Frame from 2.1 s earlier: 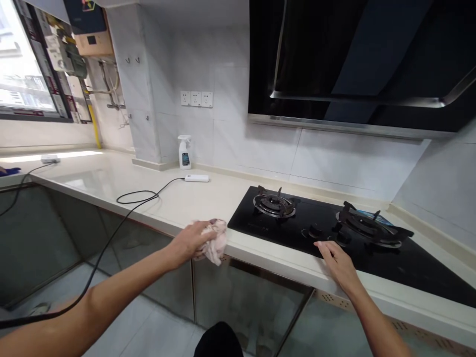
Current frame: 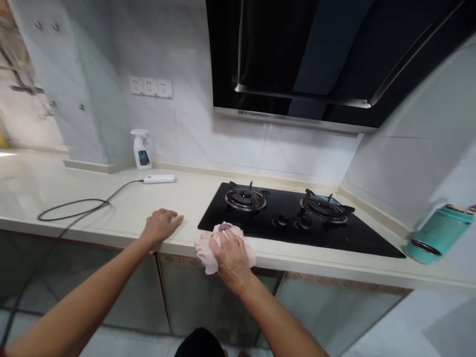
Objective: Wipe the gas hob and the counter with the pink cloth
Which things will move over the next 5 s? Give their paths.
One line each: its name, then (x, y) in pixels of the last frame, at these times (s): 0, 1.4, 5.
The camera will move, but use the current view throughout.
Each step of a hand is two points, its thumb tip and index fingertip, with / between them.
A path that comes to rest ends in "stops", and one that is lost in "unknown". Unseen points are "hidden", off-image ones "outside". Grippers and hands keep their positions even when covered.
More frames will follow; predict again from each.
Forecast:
pink cloth: (217, 248) (214, 219) (272, 260)
right hand: (216, 255)/(211, 244) (199, 224)/(208, 211) (264, 262)/(263, 247)

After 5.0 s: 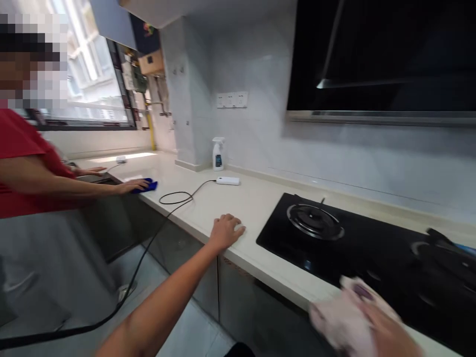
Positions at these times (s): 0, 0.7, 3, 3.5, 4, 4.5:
pink cloth: (350, 316) (293, 283) (370, 240) (378, 248) (391, 258) (390, 255)
right hand: (334, 312)/(336, 291) (297, 298)/(305, 267) (360, 236)/(360, 232) (360, 239)/(352, 237) (372, 246)/(357, 241) (377, 253)/(361, 243)

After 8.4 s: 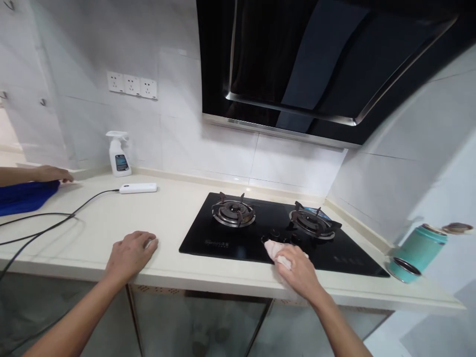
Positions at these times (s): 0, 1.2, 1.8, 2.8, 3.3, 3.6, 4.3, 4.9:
pink cloth: (280, 253) (270, 219) (277, 224) (275, 219) (278, 221) stops
right hand: (279, 263)/(276, 263) (271, 206)/(276, 209) (267, 221)/(264, 219) (267, 213)/(265, 215) (271, 216)/(268, 217) (267, 215)/(265, 217) (266, 214)/(265, 215) (269, 217)/(268, 215)

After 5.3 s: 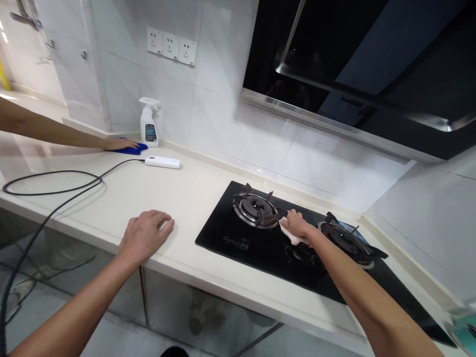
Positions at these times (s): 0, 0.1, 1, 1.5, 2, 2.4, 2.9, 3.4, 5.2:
pink cloth: (292, 232) (290, 233) (274, 237) (272, 256) (398, 314) (264, 282) (217, 274) (408, 355) hidden
left hand: (172, 222)/(171, 224) (171, 222)/(171, 224) (171, 220)/(170, 222) (171, 218)/(168, 220) (174, 218)/(169, 218) (173, 219)/(170, 219) (172, 217)/(166, 217) (173, 217)/(168, 215) unknown
right hand: (280, 222)/(283, 218) (280, 224)/(283, 219) (267, 244)/(259, 239) (257, 272)/(253, 259) (389, 316)/(395, 304) (246, 306)/(254, 280) (219, 294)/(211, 286) outside/(407, 348) unknown

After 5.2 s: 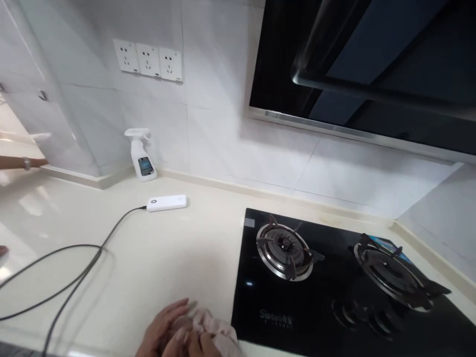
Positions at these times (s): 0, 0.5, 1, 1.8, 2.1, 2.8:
pink cloth: hidden outside (162, 330) (191, 280) (181, 315) outside

